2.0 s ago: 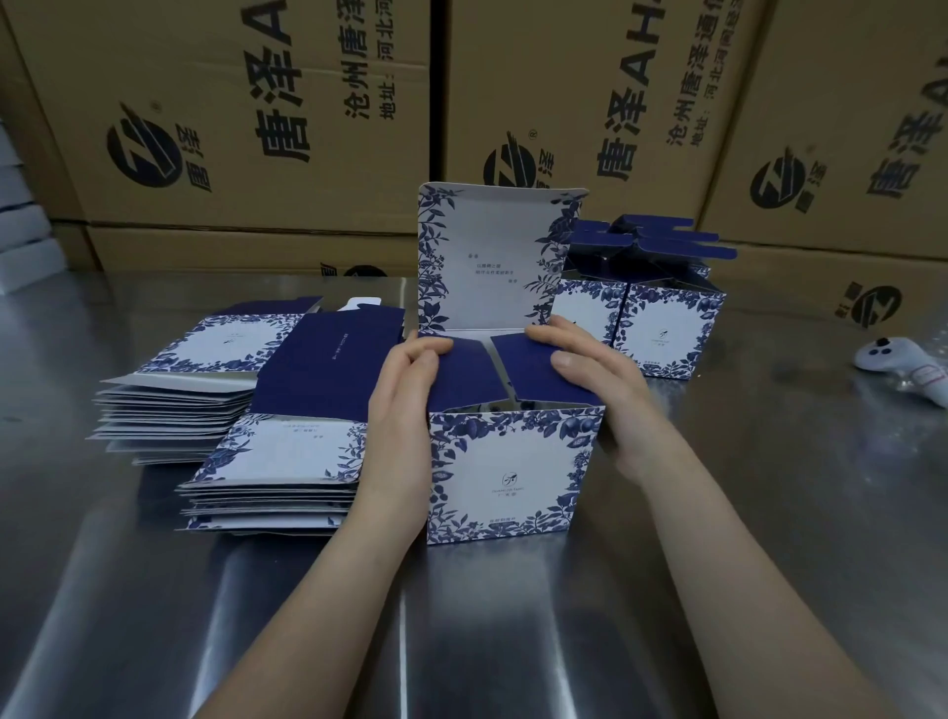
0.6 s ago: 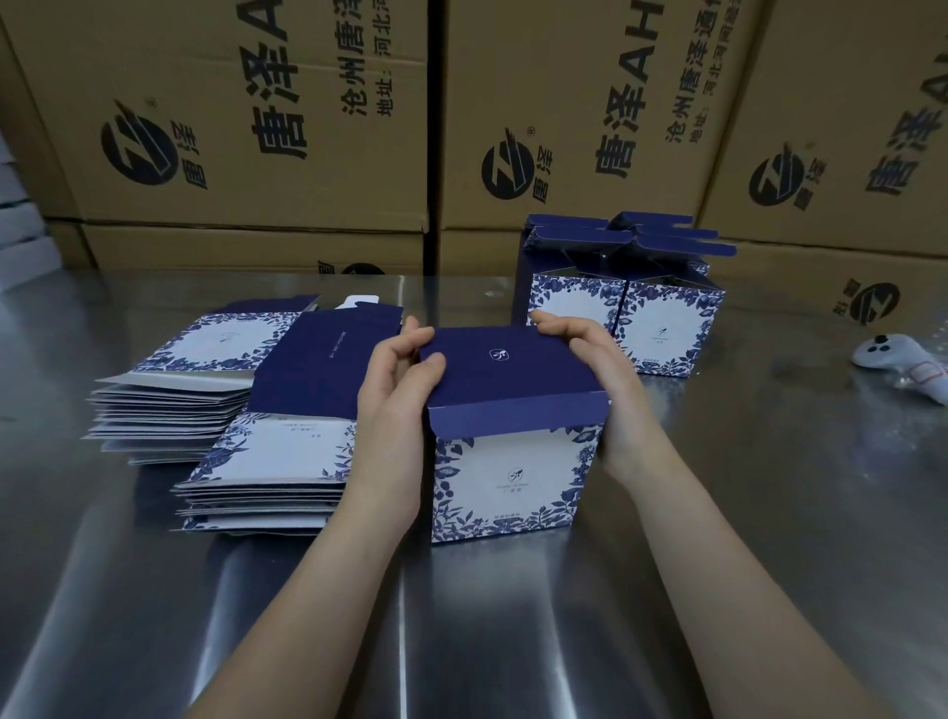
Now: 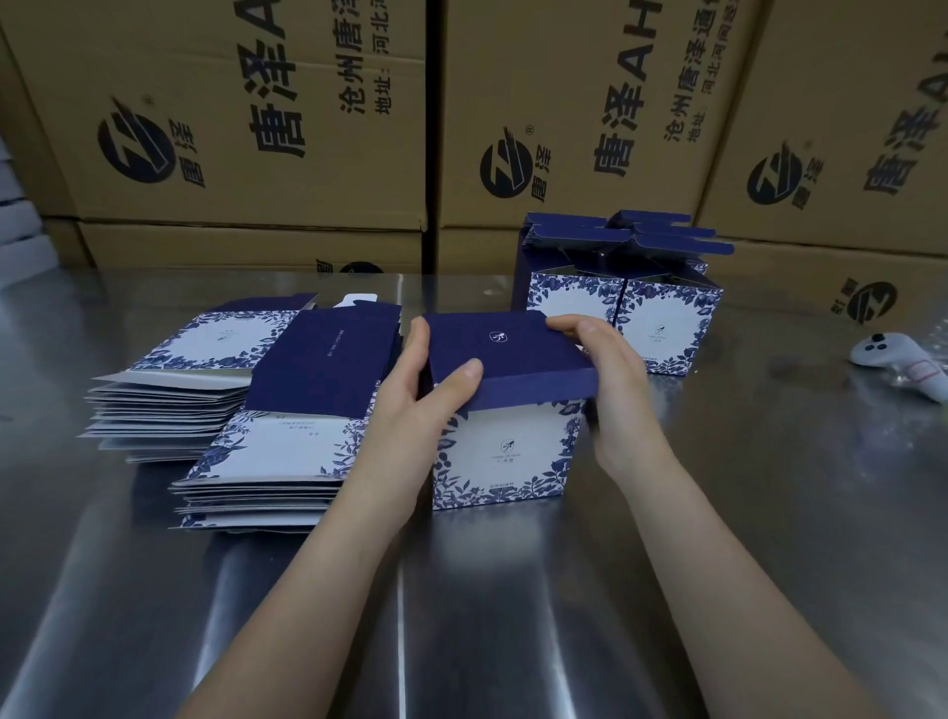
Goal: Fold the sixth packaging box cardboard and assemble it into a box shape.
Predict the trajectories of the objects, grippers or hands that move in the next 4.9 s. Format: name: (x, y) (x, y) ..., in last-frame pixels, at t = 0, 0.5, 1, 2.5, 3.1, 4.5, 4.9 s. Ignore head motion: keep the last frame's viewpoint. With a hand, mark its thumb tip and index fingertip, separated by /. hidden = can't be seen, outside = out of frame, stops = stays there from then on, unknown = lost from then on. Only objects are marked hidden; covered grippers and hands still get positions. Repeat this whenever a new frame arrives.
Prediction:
navy and white floral box: (504, 411) (493, 400) stops
left hand: (485, 368)/(430, 312) (468, 362)/(466, 321) (459, 360)/(464, 323) (489, 370)/(494, 359) (472, 367)/(476, 355) (440, 360)/(424, 326) (448, 363)/(431, 324)
right hand: (573, 323)/(545, 326) (534, 370)/(528, 351) (532, 376)/(525, 355) (500, 378)/(512, 360) (519, 372)/(516, 359) (551, 366)/(553, 356) (544, 374)/(543, 350)

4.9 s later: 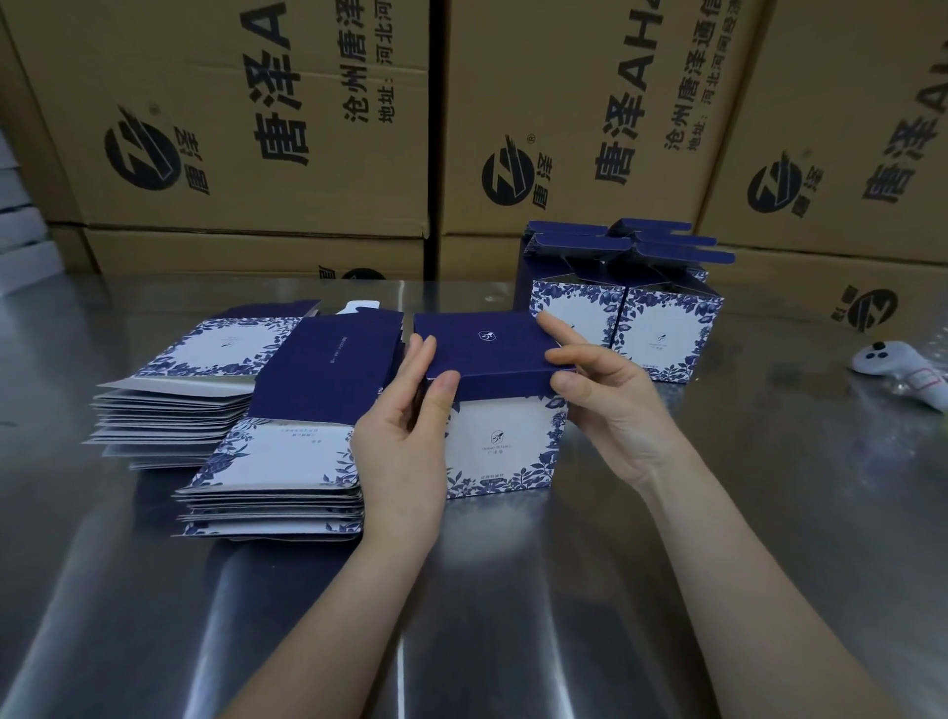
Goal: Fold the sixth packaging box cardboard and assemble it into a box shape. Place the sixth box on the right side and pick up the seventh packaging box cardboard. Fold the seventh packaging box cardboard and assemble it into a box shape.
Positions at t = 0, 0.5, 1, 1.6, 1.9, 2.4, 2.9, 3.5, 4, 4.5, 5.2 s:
navy and white floral box: (492, 405) (490, 405) (489, 404) (489, 400) (493, 396) (601, 373) (627, 356) (630, 342) (634, 332) (652, 334) (652, 334)
left hand: (450, 371)/(434, 333) (450, 378)/(462, 358) (441, 373)/(458, 356) (449, 377)/(445, 329) (457, 385)/(444, 327) (509, 430)/(527, 411) (524, 452)/(544, 445) (532, 460)/(551, 457) (532, 460)/(551, 457) (504, 412)/(523, 397) (389, 420)/(342, 383)
right hand: (546, 382)/(545, 359) (553, 377)/(547, 364) (552, 375)/(548, 361) (508, 383)/(519, 353) (479, 377)/(472, 348) (596, 356)/(591, 330) (648, 333)/(639, 311) (654, 328)/(650, 303) (632, 334)/(647, 292) (546, 358)/(548, 307) (489, 432)/(466, 439)

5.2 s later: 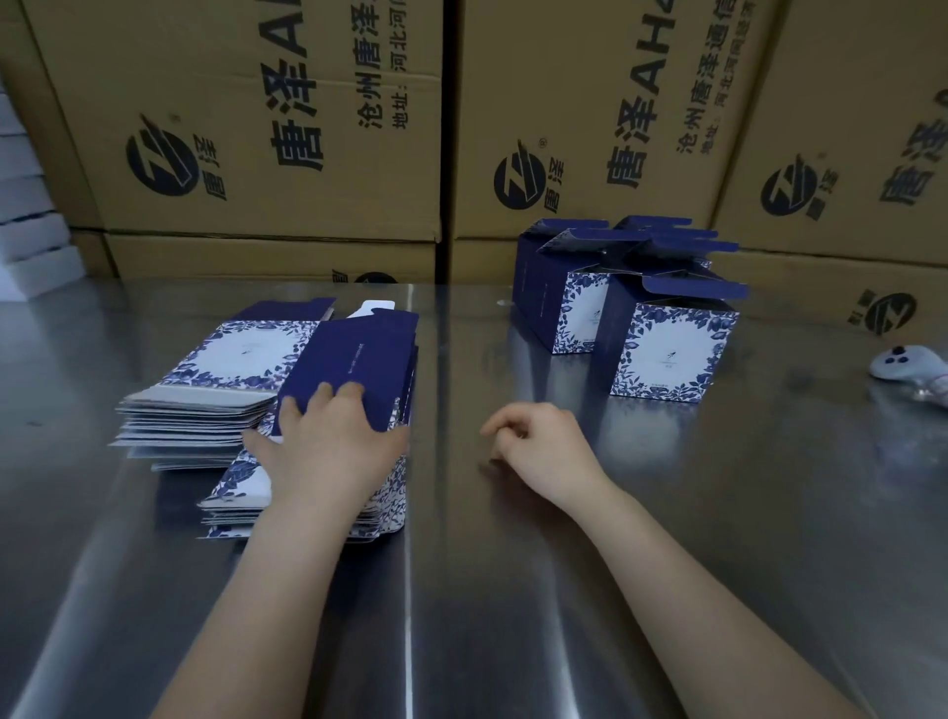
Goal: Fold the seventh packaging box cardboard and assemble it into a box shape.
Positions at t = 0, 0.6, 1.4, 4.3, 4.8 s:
navy and white floral box cardboard: (314, 369) (374, 377) (481, 367) (417, 371) (412, 374)
left hand: (405, 423)/(359, 387) (449, 424)/(431, 395) (395, 354)/(306, 323) unknown
right hand: (504, 436)/(482, 443) (476, 390)/(466, 388) (579, 368)/(564, 368) (432, 389)/(455, 320) (425, 393)/(446, 322)

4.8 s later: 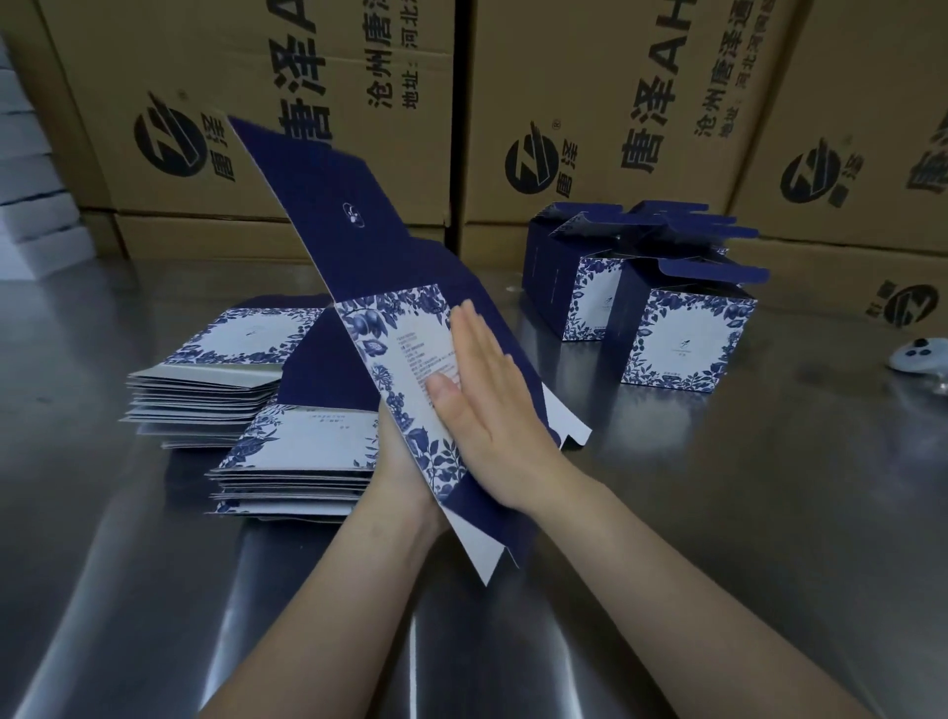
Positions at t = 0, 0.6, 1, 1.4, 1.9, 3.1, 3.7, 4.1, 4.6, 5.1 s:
navy and white floral box cardboard: (422, 356) (462, 311) (497, 309) (519, 309) (502, 324) (527, 323) (513, 313) (522, 311) stops
right hand: (435, 374)/(457, 304) (561, 308)/(540, 282) (618, 303)/(565, 293) (644, 299)/(588, 300) (596, 347)/(563, 298) (617, 330)/(615, 257) (573, 397)/(598, 266) (574, 338)/(602, 278) (570, 331)/(582, 292) (584, 324)/(579, 325)

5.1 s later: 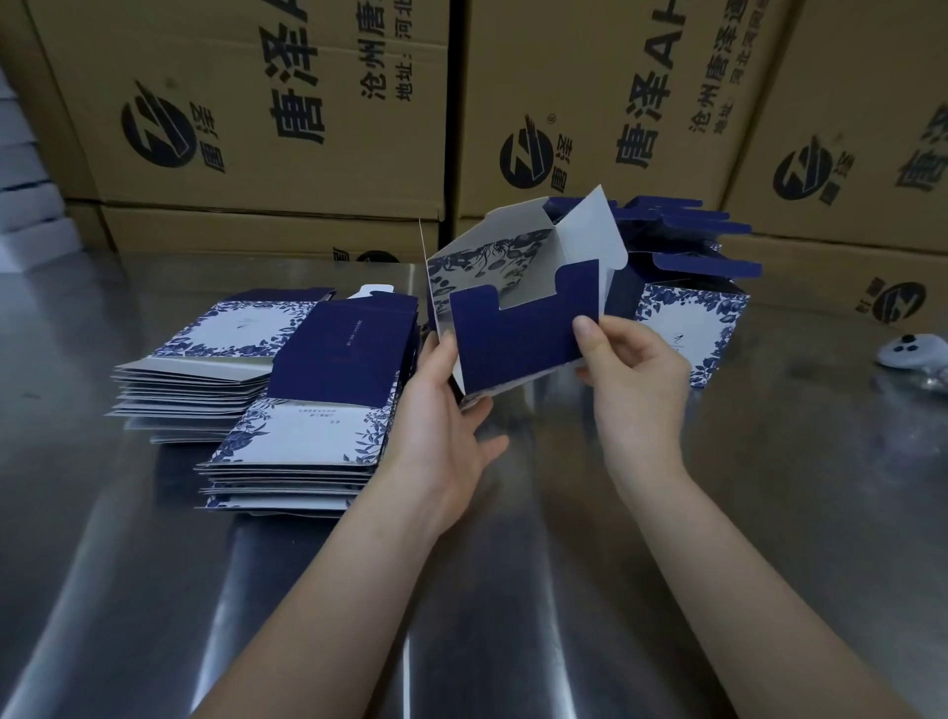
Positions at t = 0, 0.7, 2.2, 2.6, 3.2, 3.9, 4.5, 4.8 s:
navy and white floral box cardboard: (518, 299) (510, 300) (527, 329) (528, 330) (526, 338) (549, 339) (538, 345) (535, 345)
left hand: (465, 324)/(478, 313) (441, 336)/(451, 324) (493, 375)/(489, 274) (489, 382)/(488, 282) (478, 355)/(478, 283) (503, 343)/(475, 300) (470, 327)/(462, 317) (468, 321)/(455, 272)
right hand: (579, 318)/(573, 319) (572, 327)/(576, 323) (565, 332)/(582, 258) (583, 324)/(580, 255) (594, 326)/(582, 261) (601, 312)/(616, 274) (588, 307)/(602, 255) (594, 299)/(595, 254)

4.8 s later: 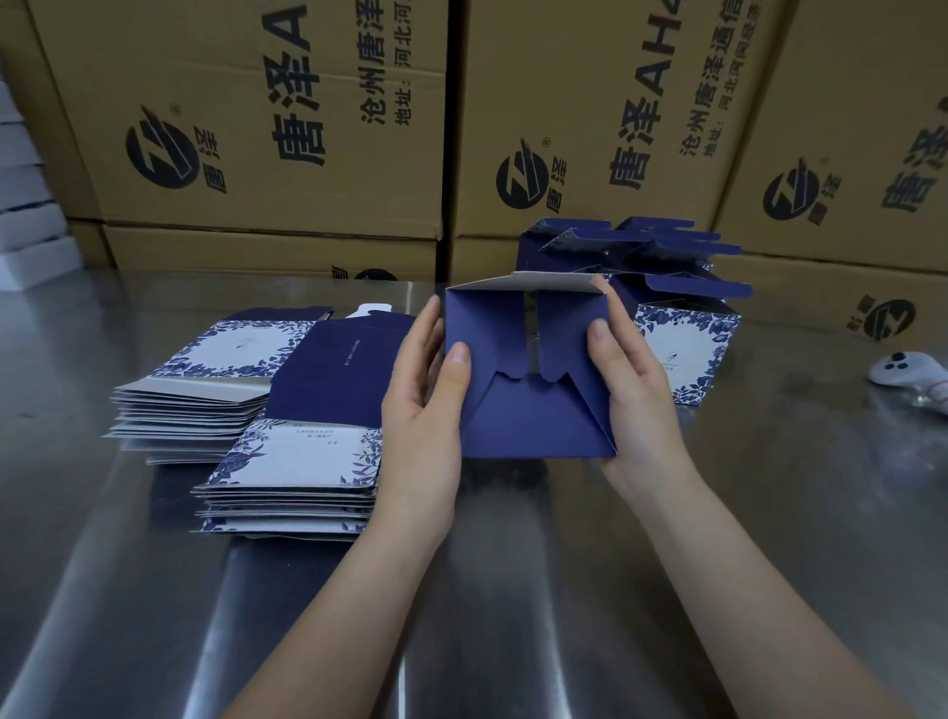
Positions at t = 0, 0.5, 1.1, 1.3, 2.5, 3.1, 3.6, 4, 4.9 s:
navy and white floral box cardboard: (530, 368) (530, 372) (523, 386) (524, 387) (510, 399) (513, 391) (518, 385) (545, 382) (497, 344)
left hand: (464, 344)/(452, 297) (463, 348)/(454, 299) (463, 336)/(456, 299) (499, 365)/(448, 299) (498, 384)/(434, 314) (504, 376)/(431, 295) (461, 338)/(446, 285) (470, 341)/(493, 309) (428, 339)/(423, 310)
right hand: (587, 323)/(588, 278) (590, 324)/(610, 261) (561, 349)/(563, 305) (551, 362)/(569, 289) (513, 388)/(556, 315) (521, 382)/(560, 298) (501, 375)/(592, 271) (505, 381)/(582, 297) (589, 347)/(556, 346)

